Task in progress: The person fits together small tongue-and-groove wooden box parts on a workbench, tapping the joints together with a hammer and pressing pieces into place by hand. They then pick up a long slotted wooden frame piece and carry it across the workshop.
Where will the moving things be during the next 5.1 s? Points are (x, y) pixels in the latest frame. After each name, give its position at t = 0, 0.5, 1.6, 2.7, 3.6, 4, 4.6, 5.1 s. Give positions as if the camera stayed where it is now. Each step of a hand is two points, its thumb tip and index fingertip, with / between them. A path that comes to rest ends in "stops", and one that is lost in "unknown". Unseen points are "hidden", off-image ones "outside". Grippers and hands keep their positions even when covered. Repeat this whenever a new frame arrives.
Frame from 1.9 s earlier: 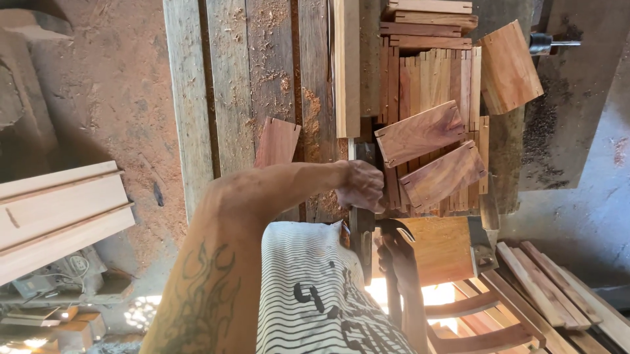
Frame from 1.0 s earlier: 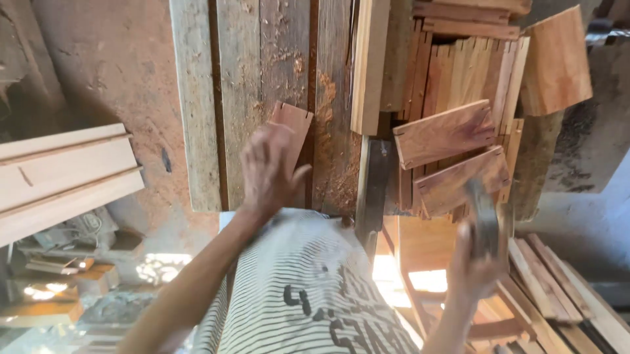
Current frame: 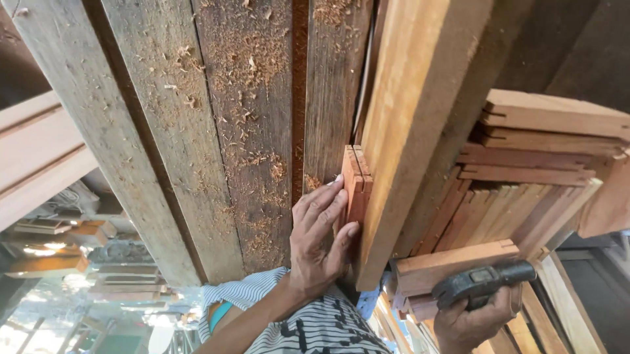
small grooved wooden panel: (355, 192) (360, 178) (361, 168) (291, 265) outside outside outside outside
claw hammer: (479, 293) (480, 292) (480, 290) (474, 291) (468, 318) stops
left hand: (354, 225)/(344, 191) (359, 218)/(347, 181) (361, 206)/(350, 168) (264, 304)/(259, 266) outside outside outside outside
right hand: (459, 288)/(501, 280) (462, 291)/(499, 279) (463, 291)/(502, 280) (454, 292)/(498, 296) outside outside outside outside

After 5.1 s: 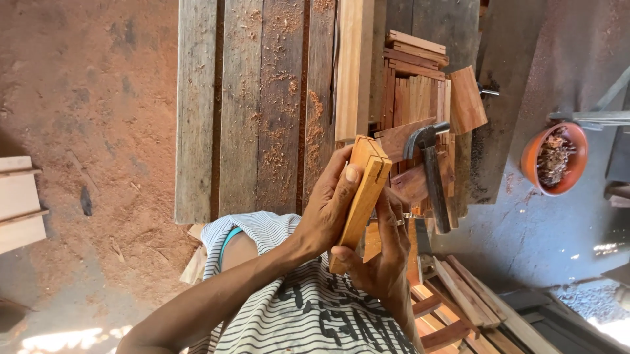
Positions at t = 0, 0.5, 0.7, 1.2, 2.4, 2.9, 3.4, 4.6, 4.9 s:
small grooved wooden panel: (364, 197) (340, 171) (337, 170) (338, 170) (331, 155) (318, 157) (338, 147) (347, 140) (335, 101)
left hand: (354, 169)/(368, 150) (323, 153)/(324, 137) (316, 156)/(315, 139) (313, 156)/(299, 127) (316, 156)/(307, 121) (325, 189)/(303, 128) (337, 181)/(328, 115) (348, 180)/(340, 109) (334, 129)/(322, 70)
right hand: (336, 248)/(379, 184) (343, 210)/(358, 187) (345, 208)/(357, 184) (351, 205)/(363, 183) (384, 186)/(355, 163) (421, 185)/(425, 174) (402, 186)/(409, 172) (383, 182)/(398, 157) (373, 146)/(408, 99)

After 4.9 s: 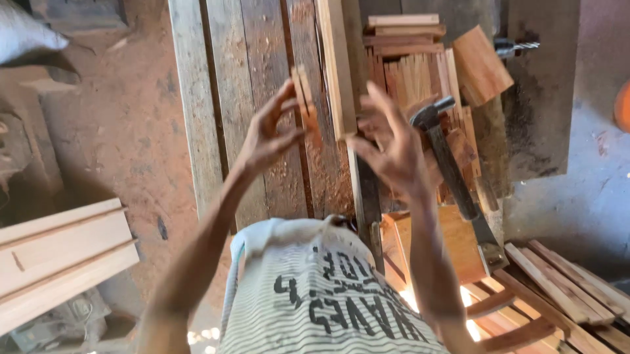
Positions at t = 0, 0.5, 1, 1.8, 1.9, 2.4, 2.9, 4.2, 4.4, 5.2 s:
small grooved wooden panel: (306, 103) (330, 68) (331, 71) (329, 59) (329, 58) (327, 47) (326, 37) (323, 19) (322, 14) outside
left hand: (308, 131)/(290, 77) (328, 99)/(316, 49) (330, 100)/(319, 55) (334, 94)/(314, 42) (335, 92)/(313, 40) (326, 80)/(312, 32) (327, 70)/(311, 22) (324, 57)/(308, 6) (322, 53)/(307, 1) outside
right hand: (349, 140)/(375, 85) (332, 93)/(331, 35) (329, 97)/(332, 36) (329, 83)/(332, 23) (329, 83)/(335, 22) (328, 75)/(336, 15) (324, 64)/(335, 1) (319, 43)/outside (317, 37)/outside outside

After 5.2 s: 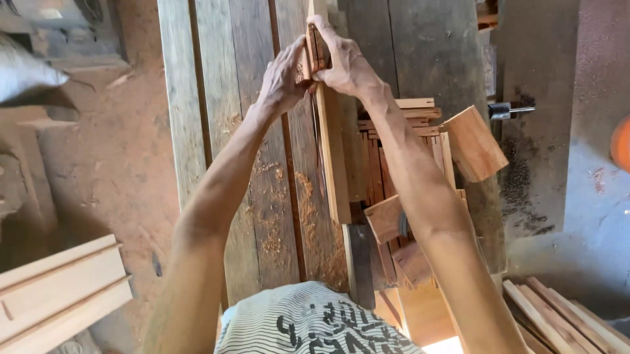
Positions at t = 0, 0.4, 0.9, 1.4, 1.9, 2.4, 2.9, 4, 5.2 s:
small grooved wooden panel: (315, 51) (322, 93) (334, 196) (349, 252) (294, 307) outside outside outside outside
left hand: (316, 81)/(301, 30) (321, 115)/(312, 44) (320, 228)/(321, 132) (305, 261)/(353, 225) (248, 329)/(302, 264) (355, 326)/(371, 333) outside outside outside
right hand: (315, 70)/(313, 12) (329, 66)/(312, 13) (344, 167)/(335, 127) (329, 210)/(341, 209) (378, 293)/(371, 235) outside outside outside outside

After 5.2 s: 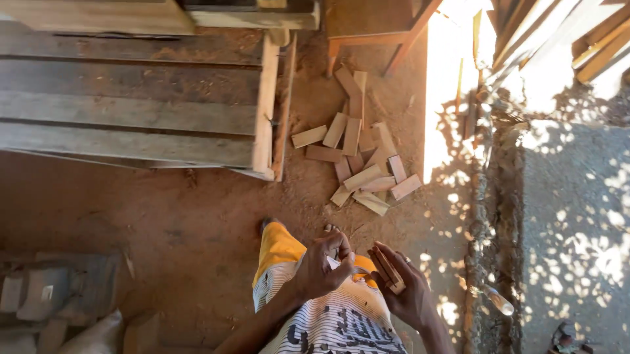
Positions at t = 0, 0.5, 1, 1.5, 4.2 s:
small grooved wooden panel: (387, 269) (184, 292) (1, 263) outside hidden
left hand: (351, 257)/(340, 259) (160, 287)/(158, 291) outside outside outside
right hand: (374, 276)/(378, 244) (198, 308)/(195, 257) (5, 270)/outside outside unknown

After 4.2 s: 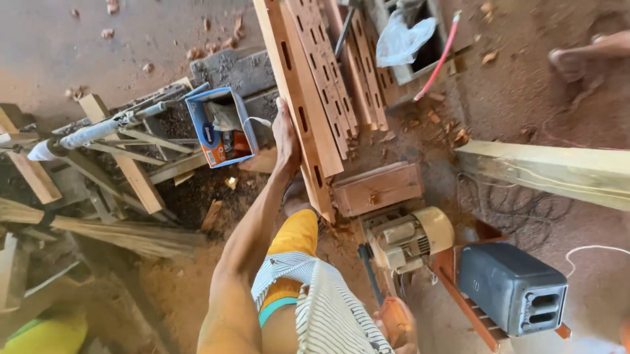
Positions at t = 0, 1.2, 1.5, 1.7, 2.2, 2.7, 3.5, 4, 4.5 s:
long slotted wooden frame piece: (293, 98) outside outside outside outside outside outside outside outside
left hand: (277, 102)/(290, 97) outside outside outside outside outside outside outside outside

